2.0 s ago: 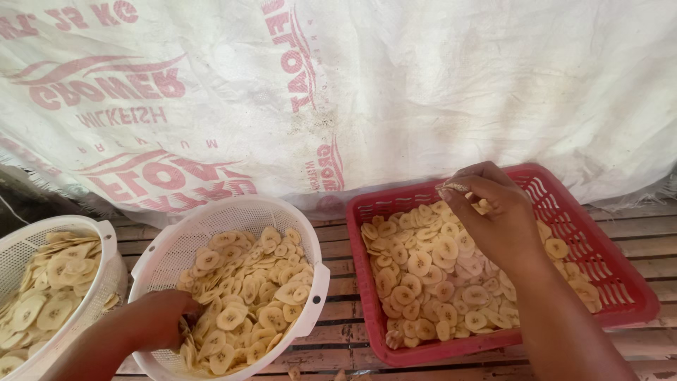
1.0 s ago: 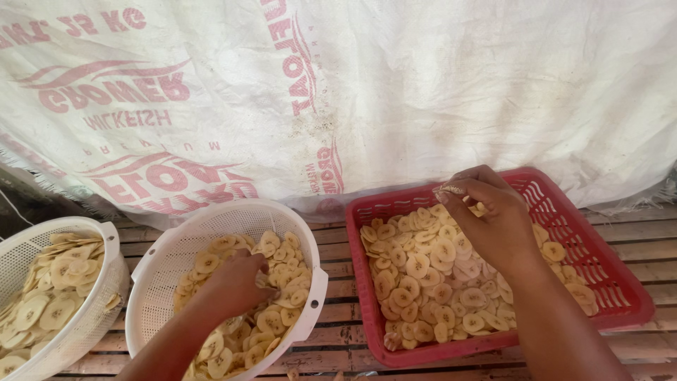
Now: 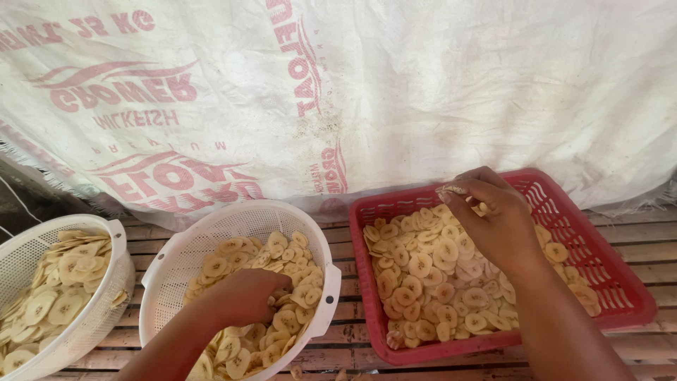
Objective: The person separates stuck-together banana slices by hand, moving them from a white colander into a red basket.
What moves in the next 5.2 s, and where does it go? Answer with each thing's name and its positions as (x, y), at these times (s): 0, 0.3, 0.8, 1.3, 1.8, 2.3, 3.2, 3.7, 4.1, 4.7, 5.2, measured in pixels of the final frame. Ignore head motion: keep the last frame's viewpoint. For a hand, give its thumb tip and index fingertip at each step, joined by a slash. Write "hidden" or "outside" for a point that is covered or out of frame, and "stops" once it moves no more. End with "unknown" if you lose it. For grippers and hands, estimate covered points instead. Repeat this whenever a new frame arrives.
bunch of stuck-together banana slices: (277, 301) (254, 279) (342, 217) (377, 195) (407, 213) (413, 213) (398, 206) (394, 203) (404, 208) (387, 205) (395, 207)
small banana slice pieces: (480, 210) (480, 209) (479, 218) (470, 219) hidden hidden (453, 221) (485, 205) (475, 211) (457, 220) (472, 223)
left hand: (269, 317)/(288, 292) (261, 279)/(263, 272) (335, 221)/(341, 207) (370, 194)/(377, 184) (409, 210)/(412, 196) (413, 215)/(417, 198) (400, 216)/(401, 186) (398, 207)/(393, 182) (408, 219)/(404, 189) (391, 202)/(393, 188) (384, 215)/(395, 179)
right hand: (445, 197)/(444, 190) (446, 197)/(445, 192) (442, 211)/(435, 191) (438, 208)/(429, 185) (431, 216)/(425, 199) (442, 202)/(436, 183) (428, 222)/(426, 197) (455, 198)/(452, 187) (446, 201)/(443, 185) (431, 221)/(425, 202) (438, 228)/(434, 221)

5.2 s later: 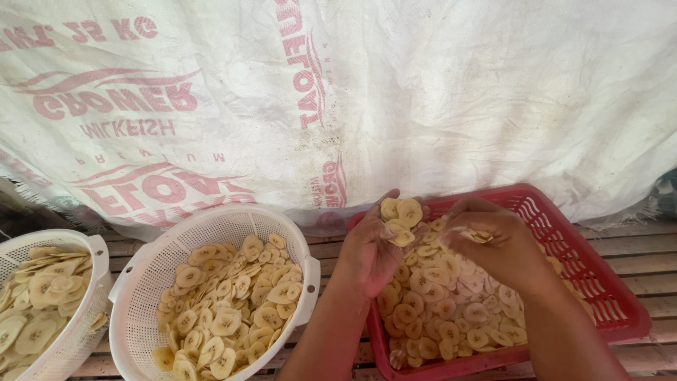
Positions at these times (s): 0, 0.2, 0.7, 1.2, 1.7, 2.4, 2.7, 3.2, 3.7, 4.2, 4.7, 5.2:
bunch of stuck-together banana slices: (400, 219) (410, 216) (405, 216) (382, 206) (404, 217) (390, 213) (401, 214) (408, 217) (406, 215) (412, 218) (400, 214) (407, 214)
small banana slice pieces: (478, 236) (453, 244) (452, 242) (453, 240) (454, 238) (480, 227) (447, 237) hidden hidden hidden (482, 231) hidden
left hand: (391, 228)/(398, 191) (405, 233)/(406, 189) (400, 230)/(397, 186) (385, 212)/(371, 182) (407, 222)/(409, 195) (386, 224)/(383, 194) (405, 232)/(395, 193) (421, 231)/(404, 192) (416, 224)/(400, 192) (416, 232)/(411, 198) (374, 206)/(393, 189) (391, 217)/(405, 193)
right hand: (444, 241)/(440, 234) (426, 251)/(420, 224) (424, 243)/(421, 220) (364, 351)/(352, 341) (430, 239)/(436, 221) (447, 217)/(456, 217) (425, 235)/(421, 216) (436, 230)/(435, 219) (489, 201)/(487, 188) (467, 213)/(463, 200) (448, 226)/(448, 210) (471, 218)/(472, 201)

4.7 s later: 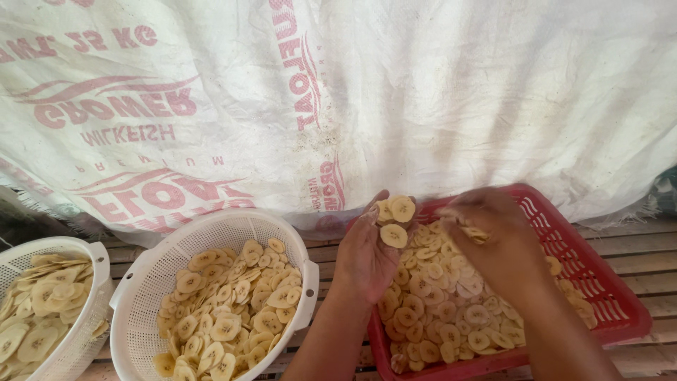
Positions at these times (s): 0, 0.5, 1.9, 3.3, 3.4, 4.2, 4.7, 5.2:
bunch of stuck-together banana slices: (395, 218) (402, 217) (416, 236) (412, 231) (412, 232) (430, 236) (420, 229) (415, 227)
small banana slice pieces: (475, 233) hidden hidden hidden (502, 232) hidden hidden hidden
left hand: (370, 210)/(387, 193) (386, 221)/(400, 197) (431, 239)/(430, 214) (404, 236)/(417, 217) (409, 233)/(419, 219) (419, 242)/(438, 224) (414, 229)/(423, 224) (417, 232)/(415, 227)
right hand: (441, 228)/(441, 212) (464, 220)/(464, 203) (433, 229)/(431, 212) (496, 209)/(490, 199) (465, 227)/(460, 210) (447, 235)/(439, 217) (442, 233)/(438, 218) (502, 201)/(504, 196)

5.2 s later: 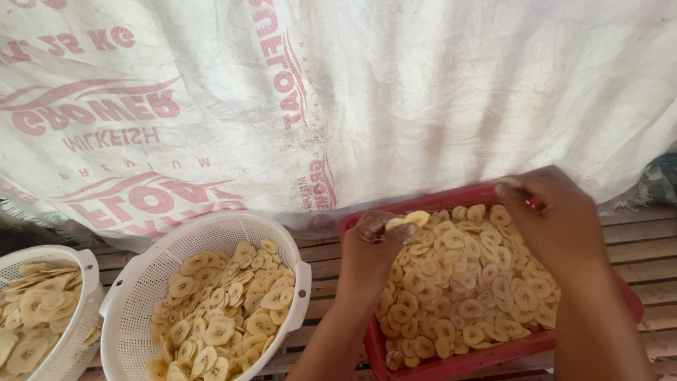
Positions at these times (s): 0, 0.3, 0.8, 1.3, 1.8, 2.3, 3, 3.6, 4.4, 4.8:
bunch of stuck-together banana slices: (407, 222) (423, 234) (440, 243) (441, 240) hidden hidden hidden hidden hidden hidden
bunch of stuck-together banana slices: hidden hidden hidden hidden hidden hidden (244, 275) (196, 241) (409, 227) (414, 227)
small banana slice pieces: hidden (481, 234) (498, 238) (492, 236) (500, 231) (504, 229) (496, 231) (474, 240) hidden hidden
left hand: (409, 228)/(408, 222) (426, 240)/(414, 239) (415, 246)/(418, 234) (412, 248)/(414, 221) (242, 315)/(256, 272) (249, 309)/(265, 271) (244, 278)/(244, 263) (190, 233)/(192, 220) (393, 219)/(402, 206) (407, 220)/(414, 209)
right hand: (494, 193)/(496, 187) (443, 228)/(433, 216) (460, 233)/(459, 222) (454, 238)/(450, 225) (458, 230)/(459, 218) (462, 227)/(461, 213) (454, 228)/(454, 220) (436, 240)/(432, 229) (439, 224)/(441, 197) (436, 231)/(440, 200)

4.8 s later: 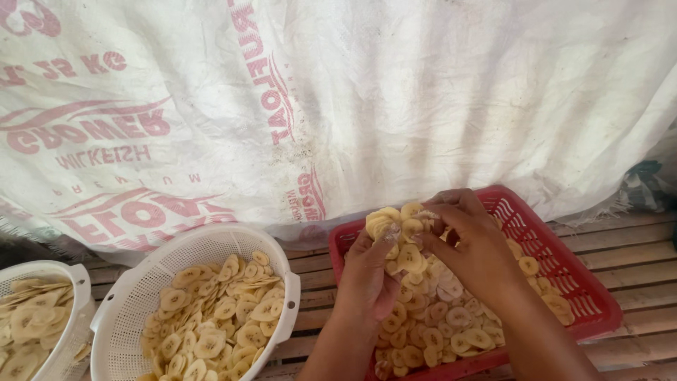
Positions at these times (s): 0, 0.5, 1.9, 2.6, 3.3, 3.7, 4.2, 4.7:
bunch of stuck-together banana slices: (398, 235) (379, 226) (386, 230) (398, 236) (405, 240) stops
left hand: (391, 229)/(398, 217) (378, 223)/(381, 209) (385, 230)/(386, 214) (406, 232)/(406, 220) (421, 243)/(419, 222) (419, 237)/(416, 222) (416, 236)/(414, 225) (418, 234)/(418, 221)
right hand: (418, 238)/(422, 209) (456, 218)/(458, 204) (427, 232)/(423, 220) (461, 206)/(455, 203) (454, 220)/(453, 215) (467, 213)/(464, 204) (468, 218)/(467, 211) (436, 234)/(432, 214)

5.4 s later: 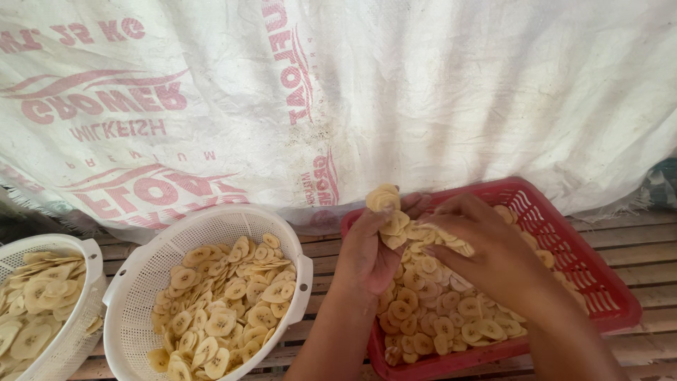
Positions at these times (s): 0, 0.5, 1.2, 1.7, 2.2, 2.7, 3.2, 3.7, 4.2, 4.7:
bunch of stuck-together banana slices: (389, 215) (393, 215) (412, 218) (403, 212) (402, 208) (393, 209) (412, 205) (401, 201) (398, 195) (415, 200)
small banana slice pieces: (458, 246) (507, 226) (457, 243) (504, 223) (508, 225) (452, 259) (456, 237) (509, 230) hidden hidden
left hand: (384, 207)/(400, 191) (368, 203)/(400, 188) (404, 212)/(426, 199) (406, 220)/(407, 186) (412, 221)/(406, 180) (399, 209)/(395, 178) (413, 240)/(418, 184) (421, 242)/(399, 172) (407, 243)/(404, 175) (420, 218)/(431, 193)
right hand: (430, 248)/(426, 222) (475, 228)/(484, 221) (424, 238)/(420, 219) (463, 216)/(461, 206) (464, 222)/(464, 212) (430, 263)/(412, 239) (422, 236)/(427, 206) (471, 222)/(466, 205) (469, 218)/(474, 210) (440, 228)/(431, 204)

